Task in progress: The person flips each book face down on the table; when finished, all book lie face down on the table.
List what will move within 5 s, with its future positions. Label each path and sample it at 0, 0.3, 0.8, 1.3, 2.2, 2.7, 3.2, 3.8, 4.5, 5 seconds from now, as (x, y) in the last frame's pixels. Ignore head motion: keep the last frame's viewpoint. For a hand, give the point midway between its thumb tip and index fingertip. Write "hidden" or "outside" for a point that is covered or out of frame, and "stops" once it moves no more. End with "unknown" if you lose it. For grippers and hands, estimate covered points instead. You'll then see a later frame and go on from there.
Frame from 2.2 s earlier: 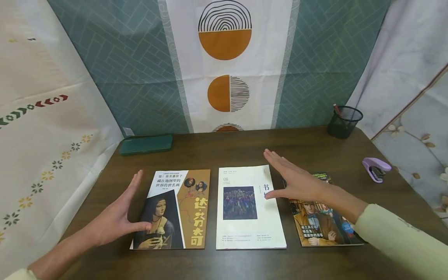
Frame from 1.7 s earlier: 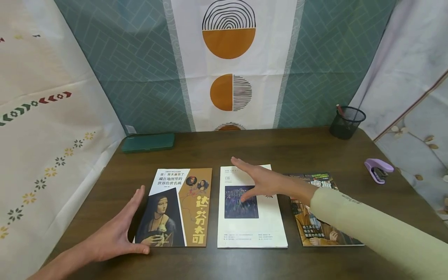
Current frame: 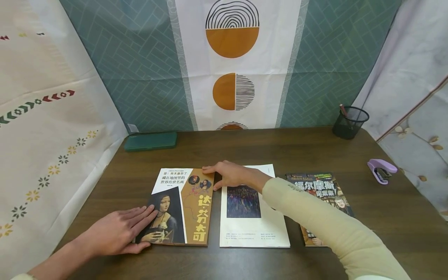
ochre and white Da Vinci art book: (179, 205) (179, 197) (172, 177) (167, 153) (184, 182) (183, 190) (185, 193) stops
left hand: (152, 230) (145, 216) (134, 189) (120, 160) (147, 208) (149, 220) (150, 222) (150, 224) (147, 190) (154, 190)
right hand: (204, 181) (204, 180) (205, 169) (212, 153) (207, 138) (202, 144) (202, 150) (203, 157) (205, 155) (210, 177)

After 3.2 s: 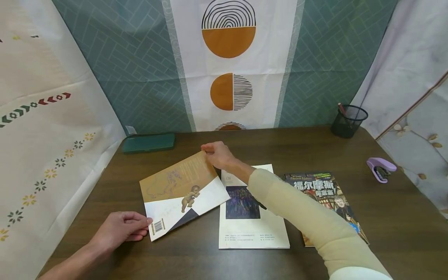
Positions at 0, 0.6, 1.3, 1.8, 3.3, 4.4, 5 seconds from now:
ochre and white Da Vinci art book: (183, 194) (185, 196) (184, 197) (184, 197) (184, 199) (177, 196) (173, 200)
left hand: (148, 224) (148, 227) (145, 192) (152, 192) (151, 200) (139, 211) (136, 223)
right hand: (201, 151) (201, 158) (203, 156) (209, 178) (216, 192) (207, 176) (201, 175)

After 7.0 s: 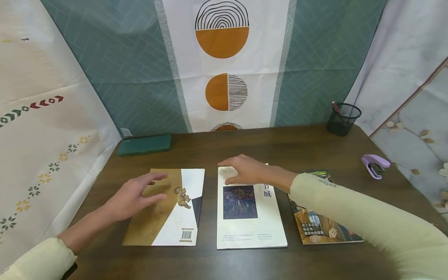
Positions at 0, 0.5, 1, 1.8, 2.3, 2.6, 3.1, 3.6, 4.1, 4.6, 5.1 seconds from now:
white book with pale green back cover: (249, 205) (249, 205) (249, 205) (249, 205) (250, 205) (250, 200) (249, 193) (249, 190) (244, 182) (244, 171) (240, 163)
left hand: (165, 187) (208, 203) (223, 221) (227, 226) (227, 228) (227, 222) (221, 207) (216, 199) (208, 193) (198, 180) (189, 174)
right hand: (220, 175) (251, 171) (263, 173) (264, 173) (266, 172) (266, 173) (266, 175) (269, 173) (275, 173) (283, 173) (288, 165)

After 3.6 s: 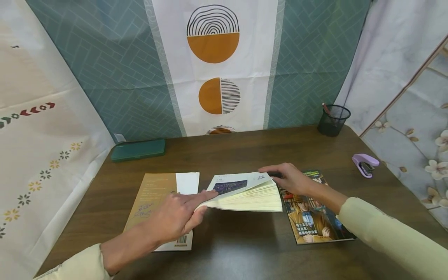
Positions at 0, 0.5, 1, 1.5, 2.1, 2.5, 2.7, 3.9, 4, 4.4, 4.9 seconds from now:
white book with pale green back cover: (243, 191) (238, 184) (237, 173) (233, 164) (232, 174) (232, 176) (231, 181) (229, 196) stops
left hand: (209, 201) (201, 195) (190, 182) (182, 177) (183, 186) (186, 195) (187, 202) (203, 235) (205, 236) (211, 239) (214, 241)
right hand: (263, 175) (268, 175) (276, 173) (281, 165) (279, 153) (271, 146) (265, 145) (234, 149) (233, 149) (230, 151) (228, 151)

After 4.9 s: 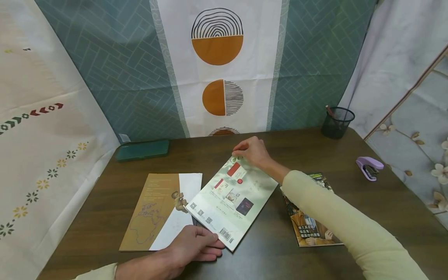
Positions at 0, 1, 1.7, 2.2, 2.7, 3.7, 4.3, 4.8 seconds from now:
white book with pale green back cover: (233, 200) (233, 201) (233, 202) (233, 202) (234, 202) (236, 205) (238, 207) (239, 208)
left hand: (216, 241) (215, 243) (201, 203) (200, 207) (202, 209) (205, 224) (208, 233) (209, 237)
right hand: (231, 152) (233, 157) (254, 177) (261, 185) (262, 184) (261, 180) (258, 179) (256, 179)

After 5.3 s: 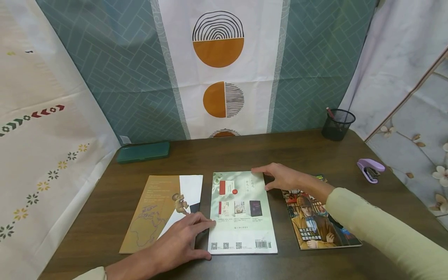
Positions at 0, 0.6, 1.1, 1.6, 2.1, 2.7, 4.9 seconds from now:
colorful Sherlock Holmes book: (320, 211) (320, 211) (320, 211) (320, 211) (320, 211) (320, 211) (328, 169)
left hand: (212, 241) (214, 242) (212, 233) (226, 206) (266, 205) (299, 227) (286, 186)

